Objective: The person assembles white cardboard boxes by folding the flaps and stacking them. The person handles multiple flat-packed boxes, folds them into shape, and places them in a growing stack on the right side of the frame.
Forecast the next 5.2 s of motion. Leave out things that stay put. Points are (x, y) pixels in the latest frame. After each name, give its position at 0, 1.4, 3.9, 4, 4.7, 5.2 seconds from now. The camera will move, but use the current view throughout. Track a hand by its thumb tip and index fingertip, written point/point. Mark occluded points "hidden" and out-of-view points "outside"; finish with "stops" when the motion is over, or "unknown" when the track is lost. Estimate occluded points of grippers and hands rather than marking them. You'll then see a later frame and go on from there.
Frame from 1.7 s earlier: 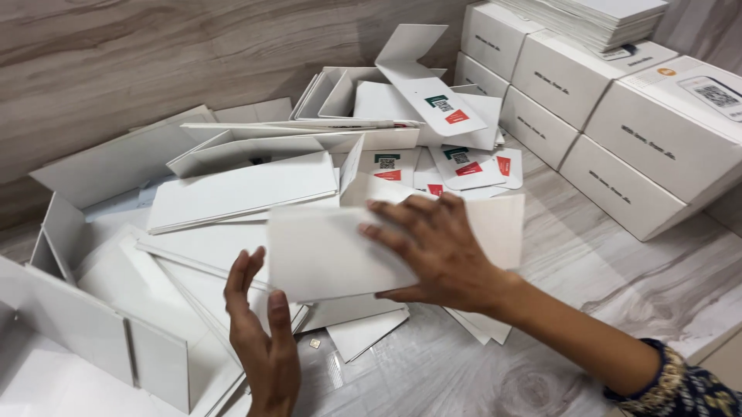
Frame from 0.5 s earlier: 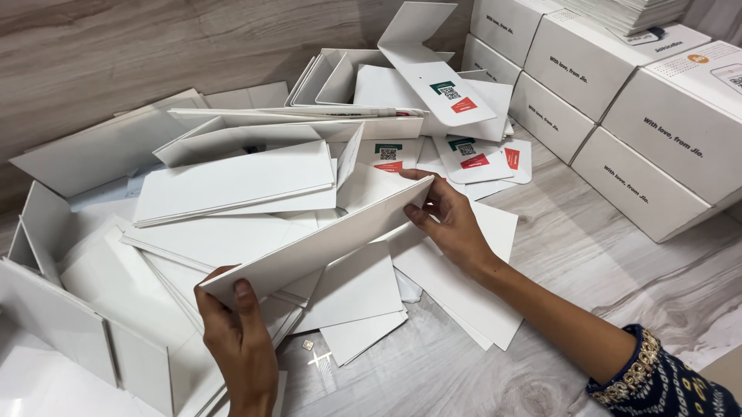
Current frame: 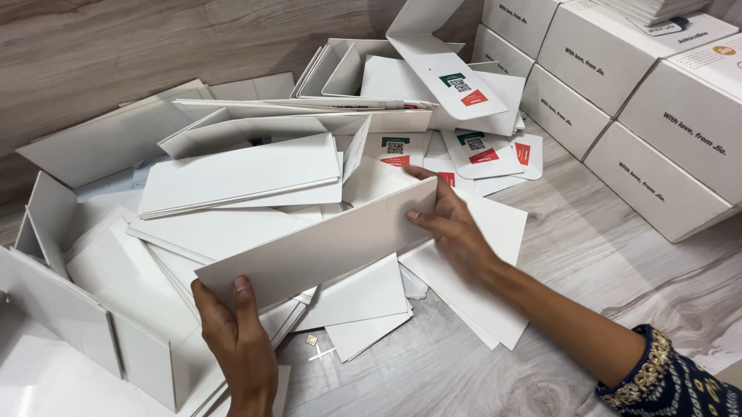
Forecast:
bundle of flat white cardboard sheets: (319, 247) (322, 277) outside outside outside outside
bundle of flat white cardboard sheets: (458, 269) (458, 269) (458, 269) (458, 269) (441, 241) (473, 235)
left hand: (238, 280)/(235, 276) (228, 296)/(217, 281) unknown
right hand: (410, 215)/(406, 178) (432, 213)/(403, 233) outside outside (408, 256)/(436, 187) (436, 254)/(453, 163)

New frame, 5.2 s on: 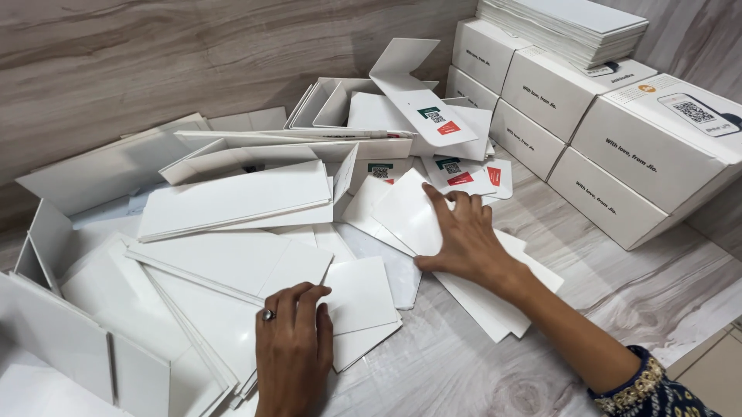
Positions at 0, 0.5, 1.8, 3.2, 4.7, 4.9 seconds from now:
bundle of flat white cardboard sheets: (454, 249) (416, 131) (392, 147) (391, 137) (529, 31) outside
left hand: (323, 311)/(322, 291) (323, 311)/(319, 288) (380, 222)/(357, 191) (369, 204)/(367, 190) (375, 190)/(353, 171) (380, 189)/(355, 172)
right hand: (422, 269)/(433, 186) (391, 220)/(483, 116) (401, 216)/(407, 181) (418, 201)/(408, 185) (539, 106)/(561, 67) (588, 44)/(613, 8)

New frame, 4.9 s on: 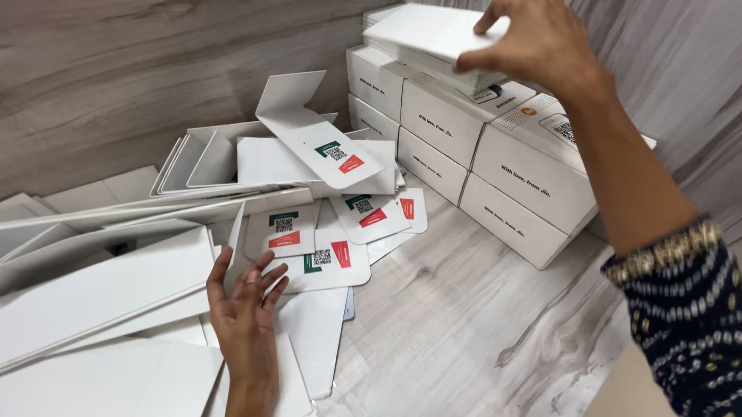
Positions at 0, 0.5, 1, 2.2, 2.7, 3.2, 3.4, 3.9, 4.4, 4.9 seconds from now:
bundle of flat white cardboard sheets: (435, 31) (434, 26) (429, 20) (365, 153) stops
bundle of flat white cardboard sheets: (116, 382) (116, 382) (116, 382) (116, 382) (124, 368) (191, 363) (194, 357) (242, 329) (257, 338) (256, 322)
left hand: (255, 272)/(228, 249) (249, 272)/(230, 249) (249, 270)/(230, 248) outside outside outside outside outside outside outside
right hand: (463, 76)/(483, 36) (450, 56)/(471, 39) (439, 44)/(457, 34) outside/(218, 394) outside/(187, 361) outside/(236, 348) outside/(244, 337) (305, 374)/(292, 300) (320, 347)/(305, 303) (322, 301)/(311, 302)

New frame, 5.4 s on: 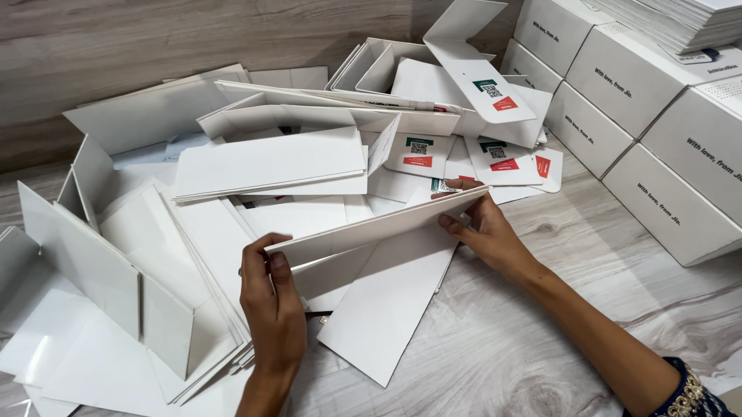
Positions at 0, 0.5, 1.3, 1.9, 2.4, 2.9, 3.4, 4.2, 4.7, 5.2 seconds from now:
bundle of flat white cardboard sheets: (377, 228) (385, 224) (380, 232) (377, 233) (381, 233) (393, 239) (734, 136) outside outside outside
flat white cardboard sheets: (388, 299) (388, 299) (388, 299) (388, 299) (388, 299) (388, 299) (388, 299) (388, 299) (388, 299) (422, 254)
left hand: (279, 255)/(286, 241) (297, 251)/(299, 237) (298, 263)/(292, 243) (296, 264)/(293, 242) (296, 266)/(294, 242) (302, 256)/(290, 236) (345, 271)/(329, 237) (347, 273)/(338, 246) (353, 282)/(340, 249) (378, 300)/(342, 243)
right hand: (449, 216)/(448, 184) (462, 214)/(456, 187) (464, 212)/(461, 196) (463, 216)/(462, 198) (464, 217)/(461, 206) (478, 222)/(476, 209) (730, 154)/(739, 150) outside (741, 18)/outside (435, 259)/(424, 199)

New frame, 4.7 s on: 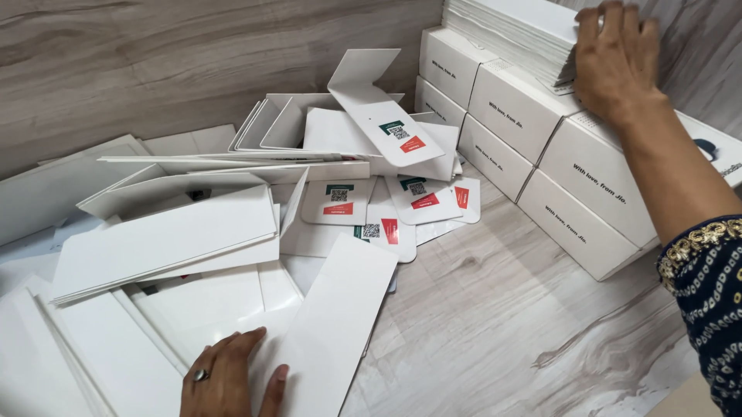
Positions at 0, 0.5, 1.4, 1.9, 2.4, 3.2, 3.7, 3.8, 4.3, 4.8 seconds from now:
bundle of flat white cardboard sheets: (533, 14) (537, 54) stops
flat white cardboard sheets: (336, 330) (317, 346) (264, 323) (271, 317) (281, 310) (282, 327) (279, 330) (279, 329) (274, 332) (286, 285)
left hand: (273, 369)/(255, 332) (297, 392)/(249, 332) (189, 363)/(165, 346) (220, 375)/(180, 338) (212, 362)/(148, 334) (210, 372)/(175, 342) (207, 369)/(176, 353) (207, 369)/(178, 353) (205, 371)/(171, 352) (225, 375)/(200, 341)
right hand: (598, 58)/(587, 18) (349, 338)/(330, 272) (316, 357)/(327, 296) (329, 392)/(335, 279) (374, 315)/(344, 260) (381, 306)/(347, 285) (381, 307)/(342, 293) (382, 307)/(342, 292) (383, 305)/(340, 287) (405, 267)/(390, 262)

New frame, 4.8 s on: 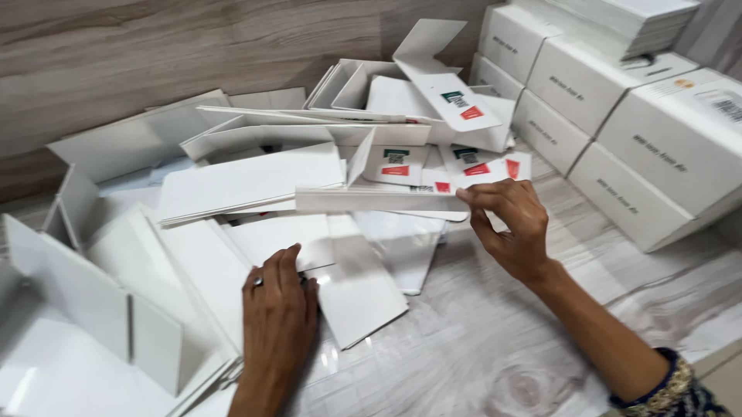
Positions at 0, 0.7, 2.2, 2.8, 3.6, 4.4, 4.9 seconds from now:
flat white cardboard sheets: (380, 200) outside (655, 0) (655, 0) (655, 0) hidden hidden
flat white cardboard sheets: (357, 287) (357, 287) (346, 275) (405, 257) (376, 257) (389, 246) (383, 249)
left hand: (311, 280)/(293, 250) (306, 284)/(303, 261) (312, 280)/(300, 252) (329, 291)/(320, 259) (310, 277)/(315, 257) (306, 280)/(283, 243) (296, 278)/(289, 249)
right hand: (474, 205)/(465, 195) outside (345, 294)/(360, 233) (444, 249)/(427, 225) (439, 237)/(420, 230) (488, 182)/(467, 176) (487, 183)/(460, 222)

